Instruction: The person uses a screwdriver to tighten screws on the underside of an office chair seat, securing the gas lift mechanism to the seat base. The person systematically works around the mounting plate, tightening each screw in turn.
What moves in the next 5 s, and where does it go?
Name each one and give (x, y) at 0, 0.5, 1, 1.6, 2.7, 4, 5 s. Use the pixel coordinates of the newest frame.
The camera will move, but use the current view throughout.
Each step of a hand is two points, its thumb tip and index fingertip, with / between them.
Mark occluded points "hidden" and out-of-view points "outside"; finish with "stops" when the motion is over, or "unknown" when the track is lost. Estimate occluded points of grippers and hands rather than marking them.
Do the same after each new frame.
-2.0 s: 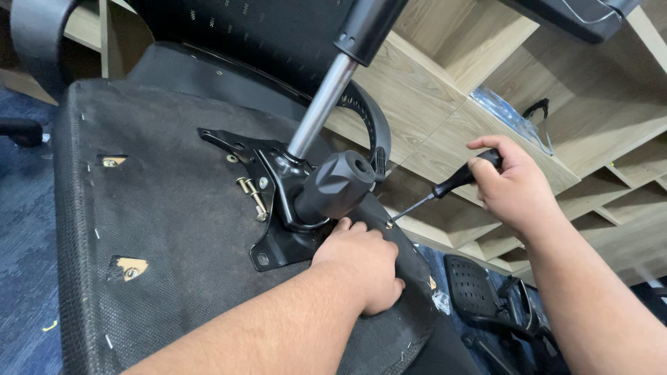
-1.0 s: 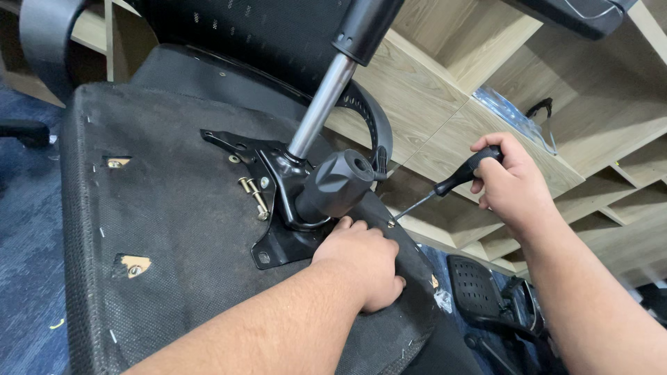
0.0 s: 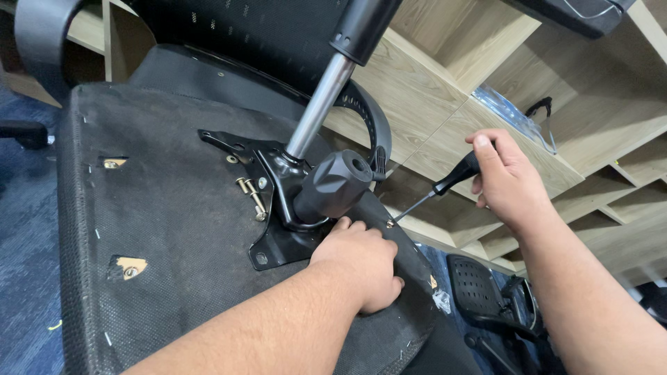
right hand: (477, 145)/(468, 146) (480, 146)/(470, 150) (481, 162)/(474, 151) (467, 154)/(472, 154) (477, 162)/(472, 145) (474, 162)/(475, 146) (469, 157)/(472, 153)

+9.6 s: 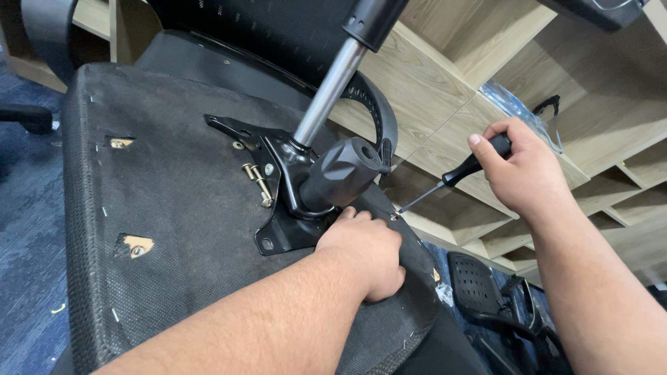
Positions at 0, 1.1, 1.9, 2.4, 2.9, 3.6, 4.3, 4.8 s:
black-handled screwdriver: (454, 176) (456, 176) (455, 174) (457, 176) (457, 177) (446, 183) (437, 221) (426, 238)
right hand: (475, 144)/(486, 145) (489, 152)/(487, 136) (494, 152)/(482, 130) (496, 146)/(488, 133) (488, 148)/(491, 143) (469, 155)/(467, 159) (475, 230)/(459, 231) (458, 258)/(446, 246)

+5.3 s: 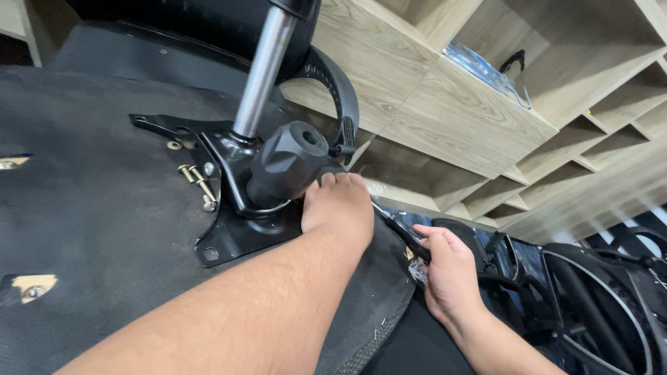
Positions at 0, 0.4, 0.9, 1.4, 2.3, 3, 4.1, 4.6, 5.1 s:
black-handled screwdriver: (396, 226) (397, 227) (396, 227) (395, 228) (406, 248) (341, 226) (378, 219) (386, 239) (288, 215)
left hand: (355, 203)/(349, 187) (355, 201)/(353, 198) (352, 199)/(351, 200) (352, 202)/(353, 198) (365, 202)/(346, 192) (186, 209)/(171, 213) (128, 218)/(160, 169) outside (17, 347)/outside
right hand: (428, 237)/(416, 229) (429, 241)/(417, 231) (431, 244)/(418, 234) (433, 241)/(426, 233) (391, 245)/(398, 232) (369, 255)/(372, 239) (437, 221)/(436, 215) (481, 228)/(469, 219) (347, 203)/(386, 162)

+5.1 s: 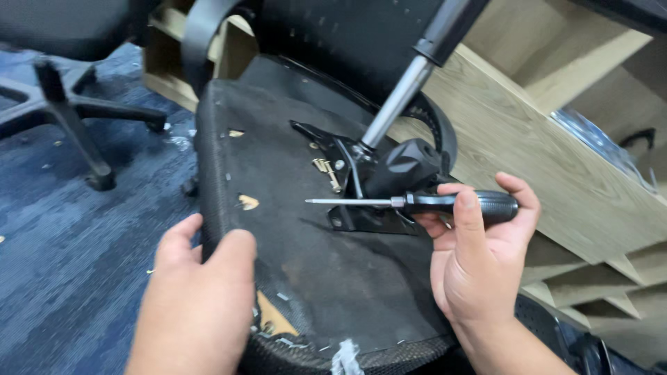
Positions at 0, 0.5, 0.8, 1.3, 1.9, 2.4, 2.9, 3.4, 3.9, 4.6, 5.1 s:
black-handled screwdriver: (413, 203) (361, 169) (371, 187) (363, 186) (245, 18) (247, 3) (259, 2) (260, 62) (258, 49) (255, 50) (263, 53)
left hand: (244, 237)/(203, 226) (265, 231)/(202, 188) (347, 209)/(375, 144) (387, 214)/(435, 146) (259, 35)/(228, 10) (257, 23)/(226, 0) (268, 29)/outside outside outside outside outside
right hand: (467, 200)/(499, 179) (399, 181)/(436, 157) (385, 207)/(425, 164) (409, 220)/(479, 173) (400, 201)/(432, 159) (398, 202)/(427, 161) (397, 202)/(424, 163) (397, 206)/(424, 165) (390, 202)/(427, 150) stops

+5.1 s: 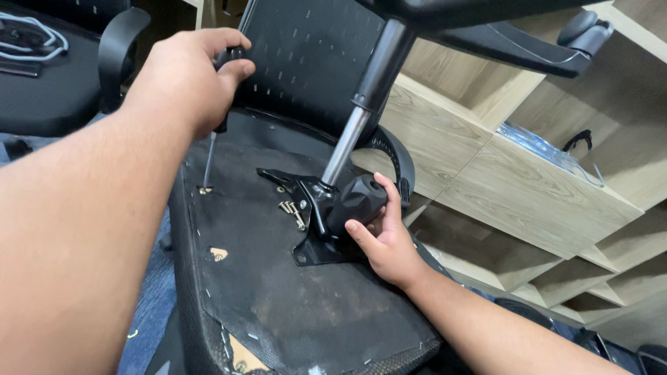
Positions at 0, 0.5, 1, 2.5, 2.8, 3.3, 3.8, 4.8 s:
black-handled screwdriver: (219, 123) (216, 124) (216, 123) (213, 118) (211, 123) (204, 121) (206, 119) (204, 126)
left hand: (251, 70)/(243, 42) (256, 79)/(237, 50) (243, 73)/(235, 70) (243, 57)/(224, 67) (236, 37)/(227, 53) (232, 56)/(221, 59) (227, 41)/(210, 68) (237, 52)/(219, 70)

